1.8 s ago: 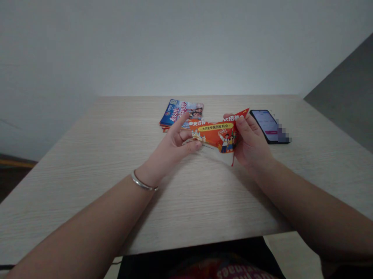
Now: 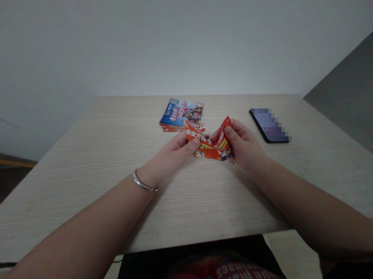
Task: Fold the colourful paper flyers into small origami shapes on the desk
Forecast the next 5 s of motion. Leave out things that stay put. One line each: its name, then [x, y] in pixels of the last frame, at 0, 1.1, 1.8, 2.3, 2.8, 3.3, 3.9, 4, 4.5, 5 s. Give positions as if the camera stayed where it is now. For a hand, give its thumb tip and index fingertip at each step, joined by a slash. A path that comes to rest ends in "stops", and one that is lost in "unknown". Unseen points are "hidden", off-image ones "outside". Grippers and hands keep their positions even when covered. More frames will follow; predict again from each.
orange printed paper flyer: [211, 147] [211, 137] [207, 141] [207, 144] [207, 143] [206, 135] [207, 136] [207, 142] [207, 143] [208, 147]
left hand: [203, 140]/[207, 138] [202, 136]/[203, 126] [195, 132]/[202, 130] [207, 149]/[204, 124] [206, 156]/[208, 123] [195, 134]/[195, 118] [186, 126]/[193, 119] [191, 129]/[197, 122] [197, 133]/[201, 122] [211, 152]/[209, 123]
right hand: [224, 126]/[220, 133] [228, 121]/[225, 126] [218, 125]/[221, 130] [219, 124]/[220, 128] [226, 122]/[227, 125] [226, 119]/[226, 124] [218, 137]/[214, 131] [215, 142]/[212, 138] [214, 136]/[215, 135] [219, 125]/[221, 128]

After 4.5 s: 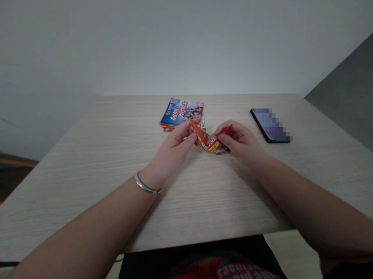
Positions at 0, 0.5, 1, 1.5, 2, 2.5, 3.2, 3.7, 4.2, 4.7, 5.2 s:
orange printed paper flyer: [209, 143] [210, 147] [210, 145] [215, 140] [212, 143] [212, 149] [214, 156] [214, 161] [213, 163] [218, 160] [216, 164]
left hand: [199, 133]/[202, 122] [213, 152]/[210, 123] [211, 152]/[207, 117] [201, 136]/[207, 128] [200, 133]/[208, 137] [203, 139]/[207, 148] [209, 148]/[207, 160] [211, 148]/[208, 164] [214, 151]/[210, 166] [215, 151]/[212, 150] [217, 155]/[214, 151]
right hand: [215, 135]/[217, 135] [221, 125]/[222, 128] [222, 125]/[223, 128] [227, 122]/[228, 125] [220, 129]/[216, 133] [213, 139]/[213, 136] [211, 143]/[213, 137] [209, 147]/[209, 143] [210, 149]/[212, 146] [212, 143]/[214, 141] [207, 149]/[207, 130]

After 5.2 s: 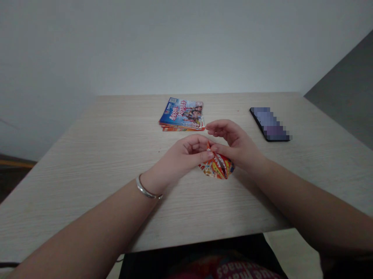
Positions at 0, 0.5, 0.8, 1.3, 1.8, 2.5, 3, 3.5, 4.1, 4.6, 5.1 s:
orange printed paper flyer: [217, 164] [202, 145] [203, 144] [203, 143] [203, 143] [203, 141] [203, 140] [203, 133] [204, 131] [206, 138] [211, 139]
left hand: [218, 155]/[215, 151] [202, 138]/[198, 134] [201, 142]/[198, 136] [201, 145]/[203, 144] [204, 148]/[203, 145] [204, 147]/[203, 146] [203, 148]/[200, 150] [203, 148]/[201, 146] [202, 145]/[198, 146] [196, 142]/[198, 141] [197, 142]/[196, 141]
right hand: [208, 149]/[208, 130] [208, 148]/[214, 137] [208, 145]/[206, 139] [206, 147]/[206, 144] [205, 148]/[205, 148] [207, 147]/[205, 145] [206, 149]/[204, 151] [208, 148]/[205, 149] [208, 147]/[207, 148] [210, 143]/[216, 127] [215, 130]/[218, 114]

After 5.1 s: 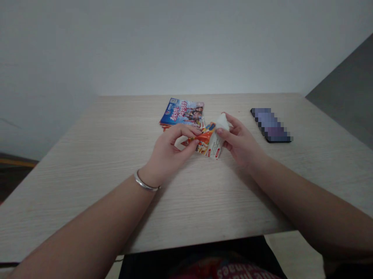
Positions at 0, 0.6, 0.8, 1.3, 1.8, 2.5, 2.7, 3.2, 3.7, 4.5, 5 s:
orange printed paper flyer: [211, 139] [215, 142] [216, 142] [218, 139] [218, 142] [217, 141] [218, 140] [219, 134] [206, 129] [209, 142] [210, 144]
left hand: [197, 141]/[196, 140] [196, 139]/[204, 133] [199, 142]/[206, 135] [202, 144]/[206, 143] [200, 145]/[205, 143] [200, 145]/[204, 147] [199, 144]/[205, 141] [204, 143]/[205, 133] [198, 135]/[193, 121] [204, 140]/[203, 129] [205, 141]/[205, 139]
right hand: [215, 129]/[218, 114] [210, 142]/[205, 135] [212, 141]/[208, 135] [210, 145]/[210, 138] [209, 143]/[209, 139] [209, 145]/[208, 139] [211, 143]/[210, 138] [211, 138]/[210, 132] [218, 128]/[229, 116] [214, 132]/[214, 126] [214, 133]/[217, 134]

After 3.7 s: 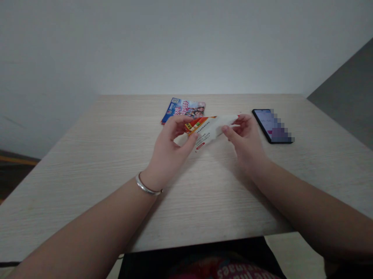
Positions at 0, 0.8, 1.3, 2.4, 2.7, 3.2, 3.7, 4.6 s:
orange printed paper flyer: [208, 129] [211, 143] [212, 145] [212, 145] [211, 140] [216, 135] [212, 133] [208, 135]
left hand: [199, 136]/[195, 122] [205, 141]/[205, 130] [206, 142]/[207, 139] [204, 140]/[201, 138] [203, 140]/[201, 135] [202, 141]/[201, 136] [198, 138]/[200, 132] [196, 138]/[193, 138]
right hand: [220, 128]/[231, 117] [216, 133]/[216, 127] [216, 134]/[219, 135] [215, 135]/[220, 129] [215, 136]/[218, 132] [224, 128]/[225, 127] [226, 130]/[226, 127] [222, 137]/[216, 132]

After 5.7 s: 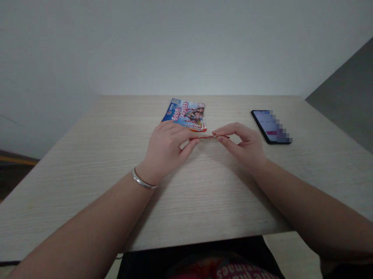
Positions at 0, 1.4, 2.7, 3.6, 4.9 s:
orange printed paper flyer: [208, 137] [207, 135] [197, 130] [202, 135] [193, 139]
left hand: [202, 143]/[202, 137] [193, 131]/[196, 121] [195, 136]/[182, 119] [197, 138]/[194, 145] [188, 124]/[182, 133]
right hand: [218, 138]/[215, 136] [216, 141]/[213, 143] [216, 135]/[217, 129] [209, 148]/[209, 129] [208, 154]/[200, 141]

